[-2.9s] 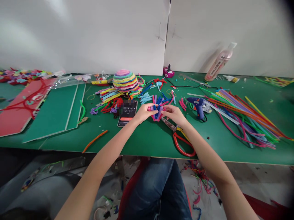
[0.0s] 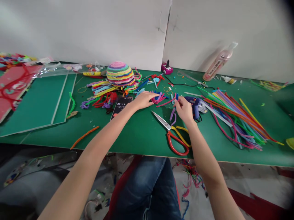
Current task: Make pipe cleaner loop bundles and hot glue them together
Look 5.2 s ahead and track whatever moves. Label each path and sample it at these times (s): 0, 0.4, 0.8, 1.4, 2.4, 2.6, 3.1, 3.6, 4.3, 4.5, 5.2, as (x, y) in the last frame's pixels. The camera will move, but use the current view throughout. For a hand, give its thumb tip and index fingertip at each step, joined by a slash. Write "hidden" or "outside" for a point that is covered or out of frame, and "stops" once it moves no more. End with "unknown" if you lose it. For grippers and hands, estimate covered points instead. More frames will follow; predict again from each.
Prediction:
bunch of pink, purple and blue pipe cleaner loops: (158, 98) (158, 95) (159, 95) (159, 95) (162, 95) (157, 92) (156, 93) (160, 92) (156, 92) stops
folded dark blue pipe cleaner: (177, 97) (177, 97) (177, 99) (182, 97) (185, 95) (186, 95) (188, 94) (184, 98) (170, 108) (169, 109) (187, 103)
long pink pipe cleaner: (165, 103) (165, 103) (165, 103) (165, 103) (165, 103) (165, 103) (165, 103) (165, 103) (165, 103) (165, 103) (171, 99)
left hand: (153, 103)/(160, 97) (151, 97)/(153, 89) (142, 98)/(142, 98) (141, 91)/(143, 91) (160, 98)/(161, 95) (157, 94)/(157, 92) (156, 88)/(155, 88) (160, 100)/(163, 99) (151, 105)/(153, 106) (143, 103)/(147, 103) (167, 108)/(167, 105)
right hand: (175, 100)/(175, 102) (175, 100)/(175, 102) (173, 102)/(177, 107) (178, 97)/(179, 104) (181, 96)/(180, 101) (181, 95)/(180, 101) (184, 94)/(183, 100) (179, 99)/(177, 99) (169, 108)/(166, 106) (167, 109)/(163, 107) (178, 98)/(175, 96)

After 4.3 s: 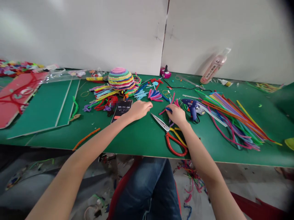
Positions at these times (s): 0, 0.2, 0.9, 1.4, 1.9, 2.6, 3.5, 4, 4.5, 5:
blue hot glue gun: (192, 105) (192, 105) (192, 105) (192, 105) (192, 105) (192, 105) (192, 105) (192, 105) (193, 106) (199, 99)
folded dark blue pipe cleaner: (169, 110) (168, 112) (183, 104) (178, 104) (185, 105) (181, 112) (177, 120) stops
long pink pipe cleaner: (164, 111) (164, 111) (169, 101) (165, 109) stops
folded pink pipe cleaner: (176, 103) (176, 103) (176, 103) (176, 103) (176, 103) (176, 104) (167, 102) (155, 105) stops
left hand: (151, 107)/(152, 109) (143, 106)/(146, 105) (166, 110)/(166, 107) (165, 106)/(165, 106) (158, 105)/(158, 109) (151, 109)/(153, 110) (160, 107)/(162, 108) (157, 103)/(156, 105) (157, 107)/(155, 102) (155, 103)/(155, 102)
right hand: (168, 110)/(165, 108) (165, 111)/(162, 109) (175, 101)/(173, 98) (170, 102)/(168, 100) (177, 104)/(176, 103) (179, 108)/(177, 106) (173, 106)/(170, 104) (162, 113)/(164, 113) (189, 111)/(198, 106) (193, 102)/(193, 103)

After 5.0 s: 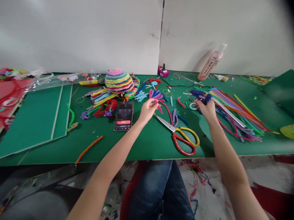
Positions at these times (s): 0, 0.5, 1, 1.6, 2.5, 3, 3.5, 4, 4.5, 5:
blue hot glue gun: (202, 97) (191, 100) (185, 105) (185, 105) (186, 105) (184, 106) (194, 100) stops
folded pink pipe cleaner: (158, 106) (156, 100) (161, 103) (161, 102) (160, 102) (161, 102) (145, 92) (150, 99) (154, 102) (155, 103)
left hand: (158, 104)/(158, 103) (153, 100)/(153, 99) (157, 103)/(157, 103) (157, 103)/(158, 102) (156, 102)/(157, 102) (157, 102)/(157, 102) (142, 94)/(140, 89) (146, 92)/(143, 93) (152, 100)/(151, 99) (154, 102)/(153, 101)
right hand: (196, 100)/(195, 101) (181, 104)/(184, 105) (176, 107)/(178, 107) (177, 109)/(178, 109) (177, 108)/(181, 108) (177, 109)/(181, 109) (188, 103)/(192, 102) (195, 111)/(202, 110) (174, 111)/(175, 112) (171, 110)/(172, 109)

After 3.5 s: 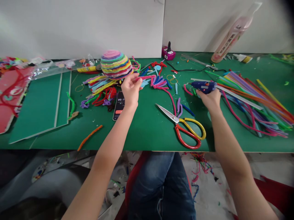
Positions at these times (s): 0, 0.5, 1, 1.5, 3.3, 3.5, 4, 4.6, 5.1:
folded pink pipe cleaner: (145, 78) (150, 85) (155, 89) (157, 90) (157, 91) (158, 92) (161, 96) (164, 101) (164, 101)
folded purple pipe cleaner: (180, 108) (180, 108) (180, 108) (179, 105) hidden (175, 97) (170, 99) (166, 98) (166, 98)
left hand: (141, 79)/(139, 74) (145, 76)/(143, 79) (153, 87)/(152, 85) (156, 89)/(155, 88) (157, 88)/(155, 87) (157, 89)/(156, 87) (160, 92)/(161, 90) (164, 98)/(164, 95) (163, 99)/(164, 95)
right hand: (197, 91)/(201, 90) (205, 100)/(213, 99) (179, 99)/(181, 101) (176, 98)/(177, 97) unknown

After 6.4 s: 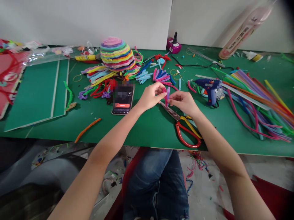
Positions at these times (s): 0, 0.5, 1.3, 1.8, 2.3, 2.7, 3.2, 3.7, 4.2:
folded pink pipe cleaner: (165, 97) (166, 97) (166, 97) (166, 91) (165, 89) (165, 88) (168, 84) (172, 87) (170, 90)
folded purple pipe cleaner: (168, 94) (168, 93) (168, 94) (166, 88) (167, 87) (166, 85) (171, 84) (175, 85) (173, 89)
left hand: (166, 94)/(165, 92) (166, 94)/(165, 92) (166, 94)/(165, 92) (165, 87)/(162, 86) (167, 86)/(162, 85) (165, 84)/(161, 83) (165, 92)/(166, 92) (167, 97)/(172, 98) (171, 91)/(169, 91)
right hand: (166, 101)/(169, 100) (166, 101)/(169, 100) (166, 102)/(169, 100) (168, 94)/(169, 98) (168, 96)/(169, 100) (166, 101)/(169, 93) (180, 81)/(172, 92) (173, 92)/(174, 90) (168, 94)/(171, 93)

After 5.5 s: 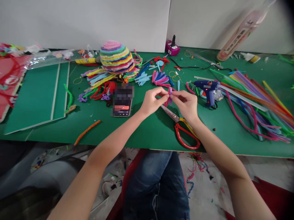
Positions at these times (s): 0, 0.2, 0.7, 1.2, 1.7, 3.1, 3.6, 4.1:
blue hot glue gun: (208, 87) (208, 87) (208, 87) (208, 87) (208, 87) (209, 87) (220, 77) (217, 78)
folded pink pipe cleaner: (168, 97) (168, 96) (170, 94) (170, 94) (170, 94) (155, 89) (157, 91) (159, 91)
folded purple pipe cleaner: (170, 94) (170, 94) (172, 92) (172, 92) (172, 92) (157, 88) (160, 91) (162, 91)
left hand: (170, 95)/(168, 98) (169, 96)/(168, 98) (171, 94)/(170, 88) (170, 94)/(172, 89) (169, 94)/(172, 90) (155, 86)/(155, 86) (159, 89)/(159, 89) (161, 90)/(161, 88)
right hand: (170, 95)/(169, 95) (171, 96)/(168, 95) (172, 92)/(171, 89) (172, 93)/(171, 89) (172, 94)/(171, 90) (203, 97)/(206, 94) (212, 85)/(210, 85) (201, 85)/(205, 84)

